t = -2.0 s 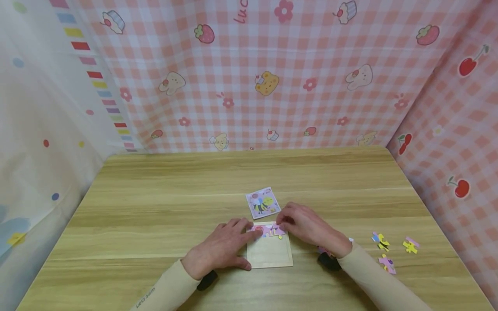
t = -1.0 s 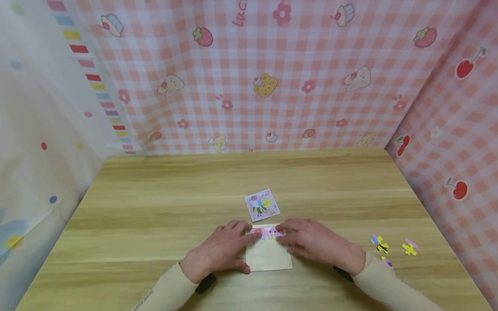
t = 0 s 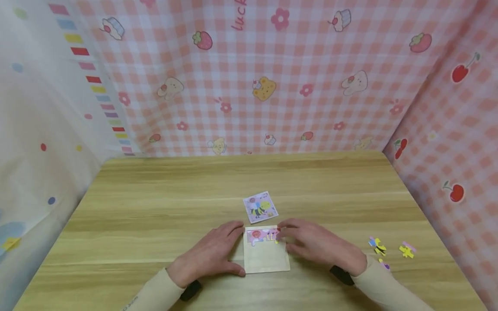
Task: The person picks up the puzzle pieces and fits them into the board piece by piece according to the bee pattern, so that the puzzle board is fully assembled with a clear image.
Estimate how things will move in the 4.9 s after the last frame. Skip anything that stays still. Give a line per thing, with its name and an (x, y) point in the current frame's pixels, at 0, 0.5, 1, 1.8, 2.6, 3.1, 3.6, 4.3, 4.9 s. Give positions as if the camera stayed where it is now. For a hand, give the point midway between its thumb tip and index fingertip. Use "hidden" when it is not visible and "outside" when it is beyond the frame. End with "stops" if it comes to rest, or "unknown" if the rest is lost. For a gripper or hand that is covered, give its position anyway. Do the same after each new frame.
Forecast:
pink puzzle piece with bee tail and pale wing: hidden hidden (345, 247) (345, 247) (345, 247) (345, 246) (340, 237) (328, 230) (313, 226)
right hand: (280, 238) (305, 223) (322, 216) (336, 230) (338, 242) (338, 245) (335, 236) (323, 227) (310, 225)

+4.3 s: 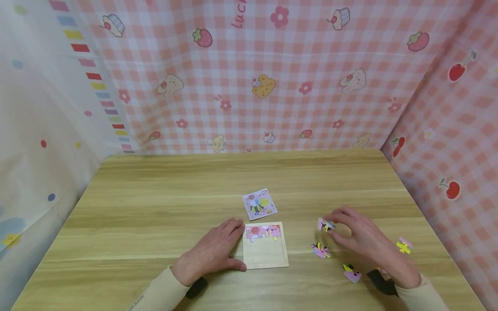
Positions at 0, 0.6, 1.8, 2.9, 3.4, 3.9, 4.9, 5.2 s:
pink puzzle piece with bee tail and pale wing: (326, 226) (312, 223) (282, 231) (260, 245) (255, 247) stops
right hand: (322, 224) (308, 221) (278, 230) (258, 243) (254, 245) stops

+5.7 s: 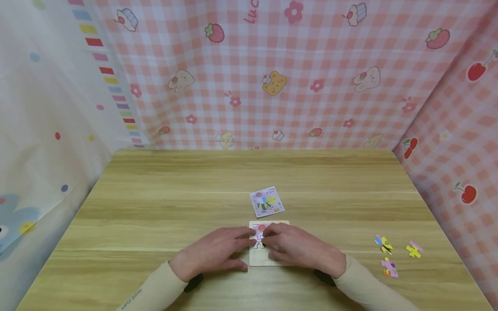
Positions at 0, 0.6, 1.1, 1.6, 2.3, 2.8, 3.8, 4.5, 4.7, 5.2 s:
right hand: (264, 244) (265, 245) (265, 243) (266, 243) (265, 245) (265, 242) (271, 240) (302, 226) (308, 226) (324, 225)

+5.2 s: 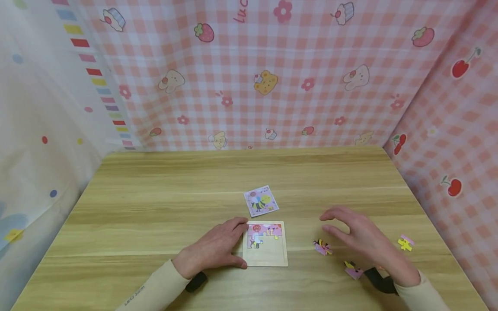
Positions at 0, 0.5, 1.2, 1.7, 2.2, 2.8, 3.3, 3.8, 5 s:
puzzle piece with blue wing and yellow-black stripes: (375, 239) (375, 239) (375, 239) (375, 239) (376, 239) (376, 232) (371, 229) (362, 227) (327, 224)
right hand: (317, 222) (339, 217) (364, 219) (368, 226) (366, 234) (365, 231) (362, 222) (354, 218) (323, 216)

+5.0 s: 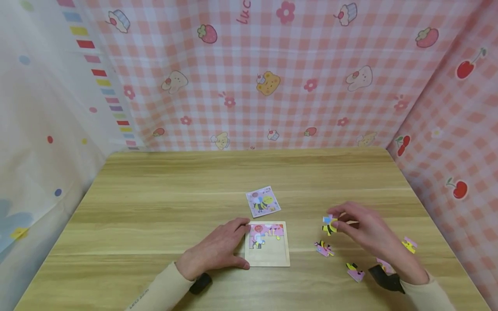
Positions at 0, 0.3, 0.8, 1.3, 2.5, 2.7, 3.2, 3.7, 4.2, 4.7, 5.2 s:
puzzle piece with blue wing and yellow-black stripes: (329, 225) (319, 222) (305, 224) (294, 228) (272, 238) (270, 239) (268, 242) stops
right hand: (326, 218) (315, 216) (302, 218) (291, 221) (271, 228) (270, 229) (267, 230) (266, 230) (270, 232) (270, 246) (269, 251)

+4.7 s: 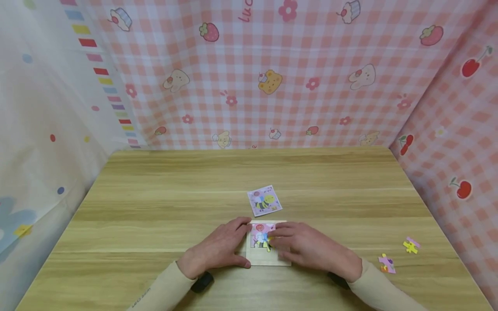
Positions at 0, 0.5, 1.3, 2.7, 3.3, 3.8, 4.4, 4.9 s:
right hand: (271, 245) (270, 250) (272, 249) (334, 235) (326, 242) (328, 239) (379, 227) (402, 233)

